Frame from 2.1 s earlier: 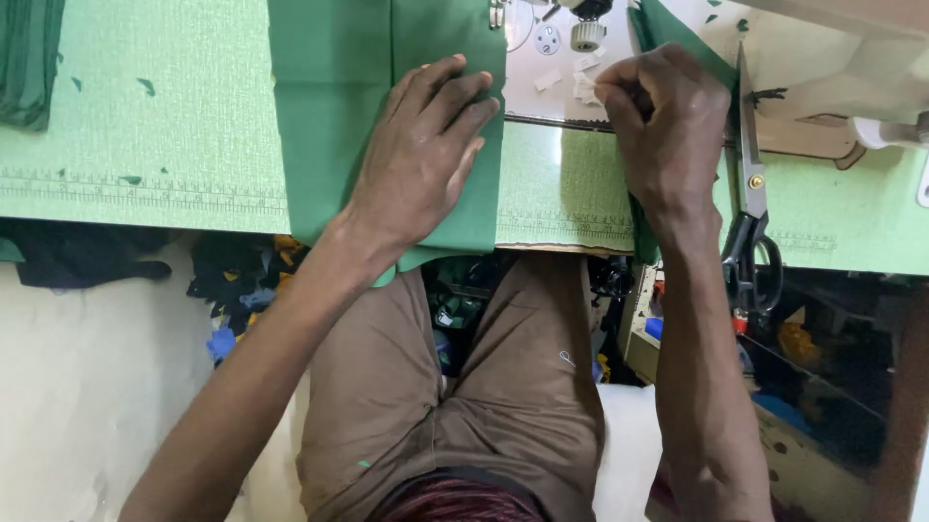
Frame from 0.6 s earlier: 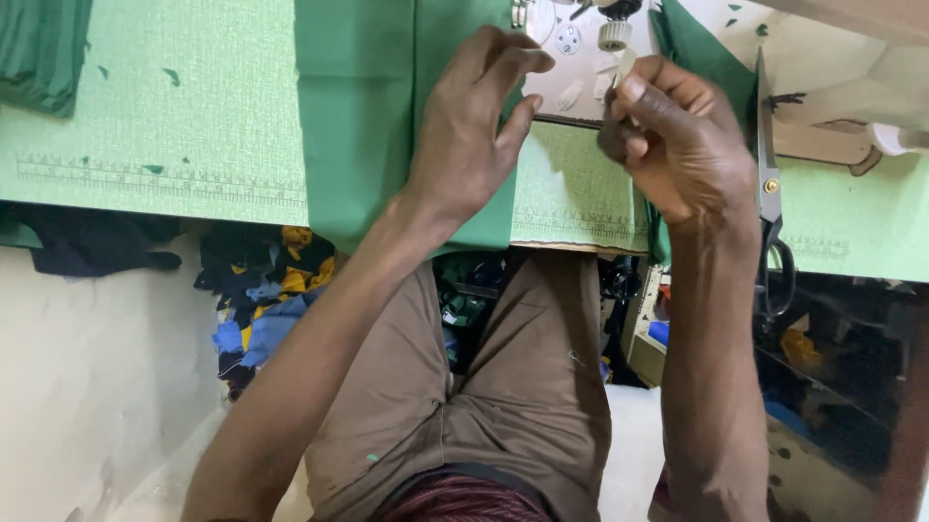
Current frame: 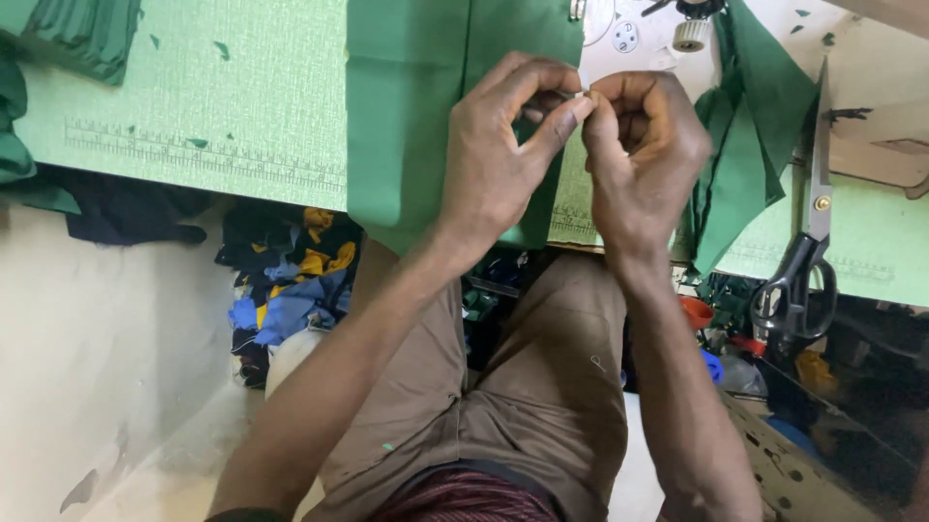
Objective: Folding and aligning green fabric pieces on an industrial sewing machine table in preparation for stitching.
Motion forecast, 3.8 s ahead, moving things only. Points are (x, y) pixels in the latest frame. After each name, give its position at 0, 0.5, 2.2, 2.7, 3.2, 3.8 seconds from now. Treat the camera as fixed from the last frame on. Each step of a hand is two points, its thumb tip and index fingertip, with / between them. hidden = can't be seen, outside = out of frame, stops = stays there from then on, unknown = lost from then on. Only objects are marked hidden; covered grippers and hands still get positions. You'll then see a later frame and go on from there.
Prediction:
triangular green fabric piece: (748, 145) (748, 145) (748, 145) (748, 145) (523, 201) (539, 154)
small white label: (584, 94) (570, 118) hidden hidden hidden hidden
left hand: (588, 101)/(584, 90) (557, 121)/(554, 117) unknown
right hand: (598, 89)/(597, 101) (570, 121)/(576, 136) (639, 174)/(647, 157) (702, 202)/(703, 201) (533, 218)/(535, 221) (550, 179)/(554, 197)

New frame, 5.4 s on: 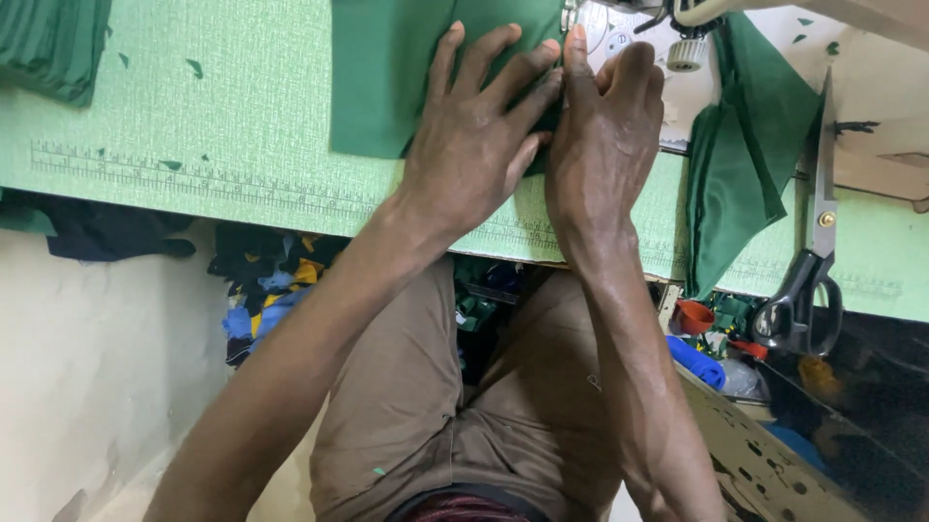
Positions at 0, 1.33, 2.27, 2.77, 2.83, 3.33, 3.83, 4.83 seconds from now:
green seamed fabric panel: (414, 65) outside outside outside outside outside hidden hidden
green seamed fabric panel: hidden hidden hidden outside (303, 24) (406, 305) (455, 249) (451, 232)
triangular green fabric piece: (549, 101) outside outside outside outside outside hidden hidden
left hand: (543, 141)/(559, 73) (528, 18)/(538, 25) outside (325, 97)/(314, 115) (384, 151)/(377, 164) (339, 22)/(353, 5) (513, 80)/(554, 28) (663, 215)/(710, 207)
right hand: (571, 65)/(583, 25) (892, 186)/(862, 197) (562, 182)/(559, 179) (441, 217)/(466, 139) (402, 218)/(403, 119) (499, 445)/(481, 418) (712, 274)/(706, 279) (718, 204)/(718, 201)

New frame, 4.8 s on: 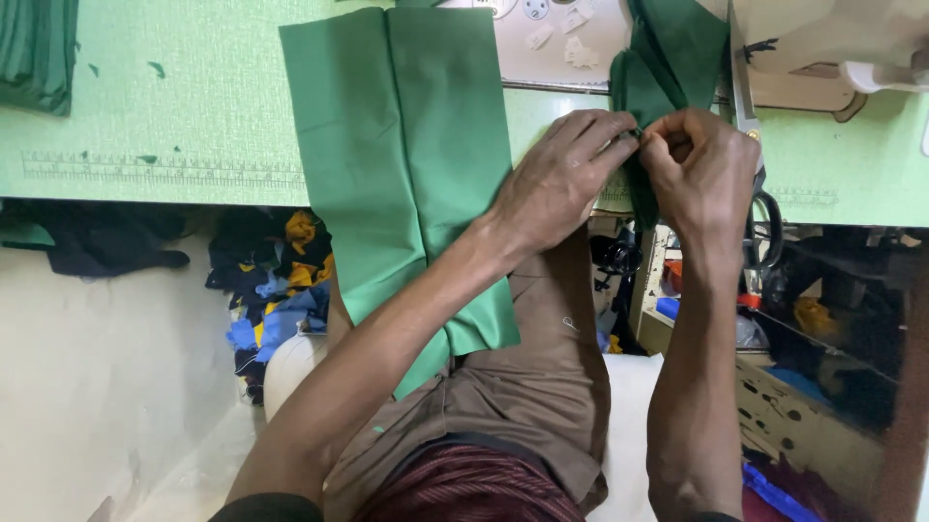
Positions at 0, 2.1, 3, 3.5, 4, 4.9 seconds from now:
green seamed fabric panel: (409, 196) (409, 196) (410, 205) (411, 195) (393, 164) (388, 142)
triangular green fabric piece: (665, 87) (461, 94) (471, 101) (476, 62) (466, 51) (473, 15)
right hand: (649, 142)/(649, 140) (469, 134)/(486, 107) (484, 140)/(480, 132) (501, 32)/(492, 9) (811, 137)/(829, 114) (460, 207)/(456, 173)

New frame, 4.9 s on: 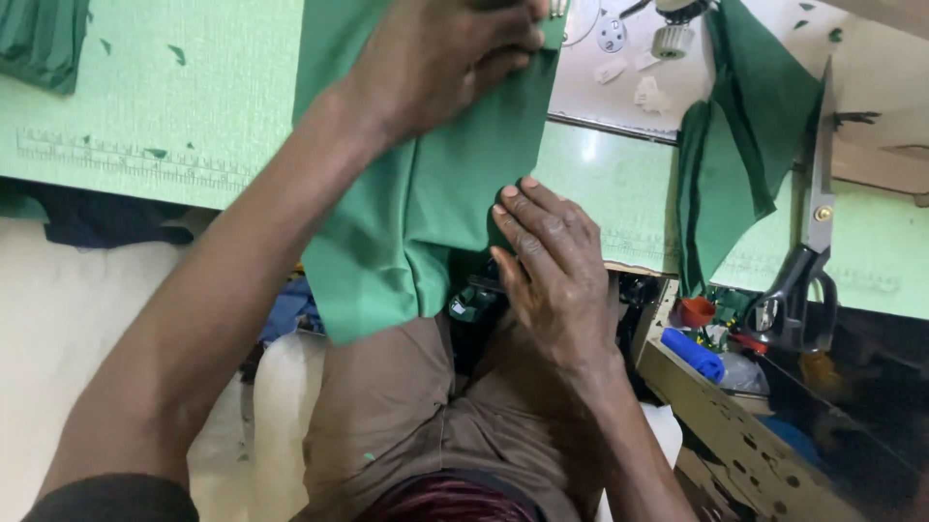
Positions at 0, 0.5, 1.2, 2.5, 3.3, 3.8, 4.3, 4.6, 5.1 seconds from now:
green seamed fabric panel: (421, 160) (436, 144) (412, 135) stops
small white label: hidden hidden hidden hidden hidden (652, 68) (641, 69) (667, 77) (629, 82)
right hand: (491, 244)/(494, 211) (530, 176)/(527, 170) (644, 66)/(649, 67) (655, 81)/(651, 93) (630, 70)/(648, 55) (652, 65)/(660, 71) (646, 77)/(639, 86) (677, 79)/(673, 86) (641, 83)/(643, 92)

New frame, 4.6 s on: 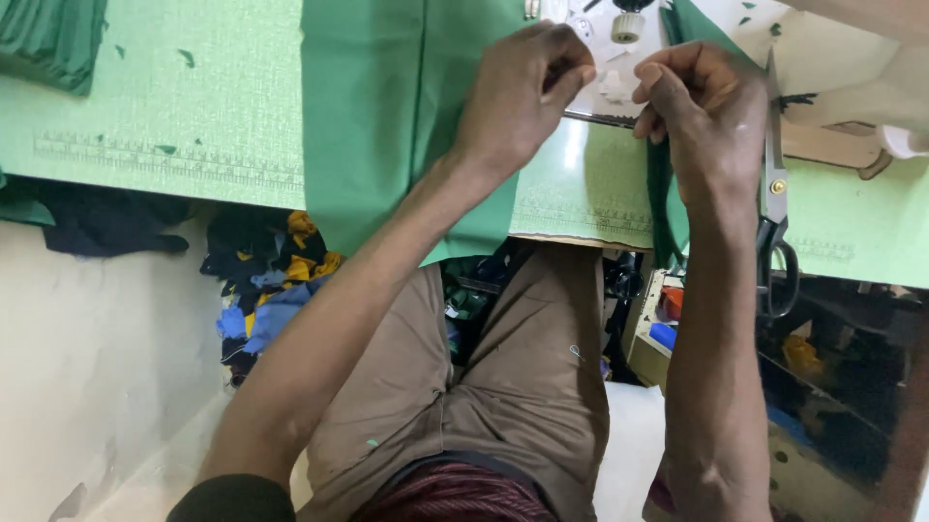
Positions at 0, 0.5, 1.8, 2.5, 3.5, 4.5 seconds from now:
green seamed fabric panel: (411, 123) (411, 123) (411, 123) (404, 124) hidden (393, 113)
triangular green fabric piece: (671, 181) (671, 181) (671, 181) (671, 181) (671, 181) (499, 198)
small white label: (631, 70) (600, 75) (526, 73) (524, 68) hidden hidden
left hand: (594, 72)/(586, 78) (586, 68)/(580, 81) (500, 79)/(493, 69) (473, 100)/(516, 73) unknown
right hand: (641, 71)/(638, 77) (610, 75)/(612, 83) (549, 69)/(548, 81) (559, 76)/(558, 74) (682, 170)/(699, 176) (514, 212)/(518, 218)

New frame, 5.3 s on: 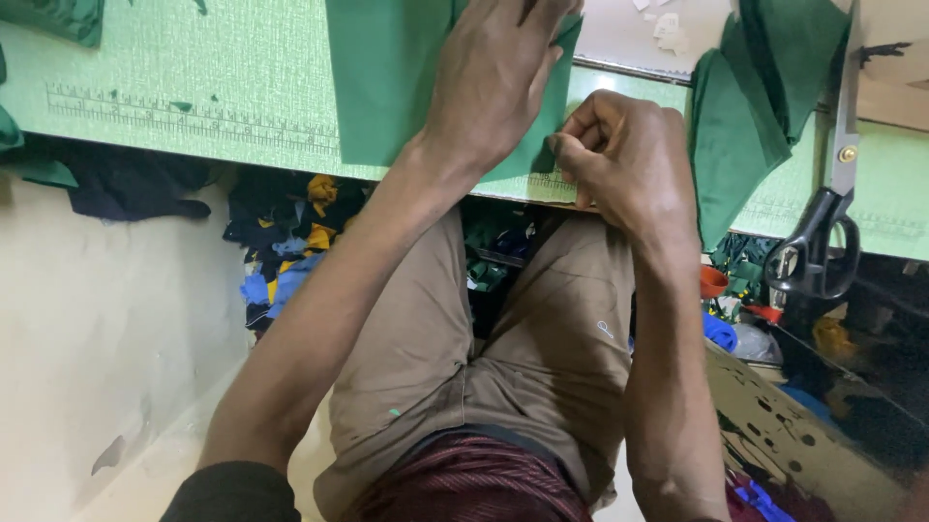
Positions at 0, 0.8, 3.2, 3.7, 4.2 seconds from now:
green seamed fabric panel: (421, 73) (434, 31) outside outside outside
triangular green fabric piece: (552, 94) (558, 82) outside outside outside
left hand: (551, 42)/(572, 2) (559, 106)/(571, 38) outside unknown
right hand: (559, 137)/(562, 152) (603, 23)/outside (840, 88)/(819, 98) (607, 118)/(598, 110) (605, 116)/(597, 107)

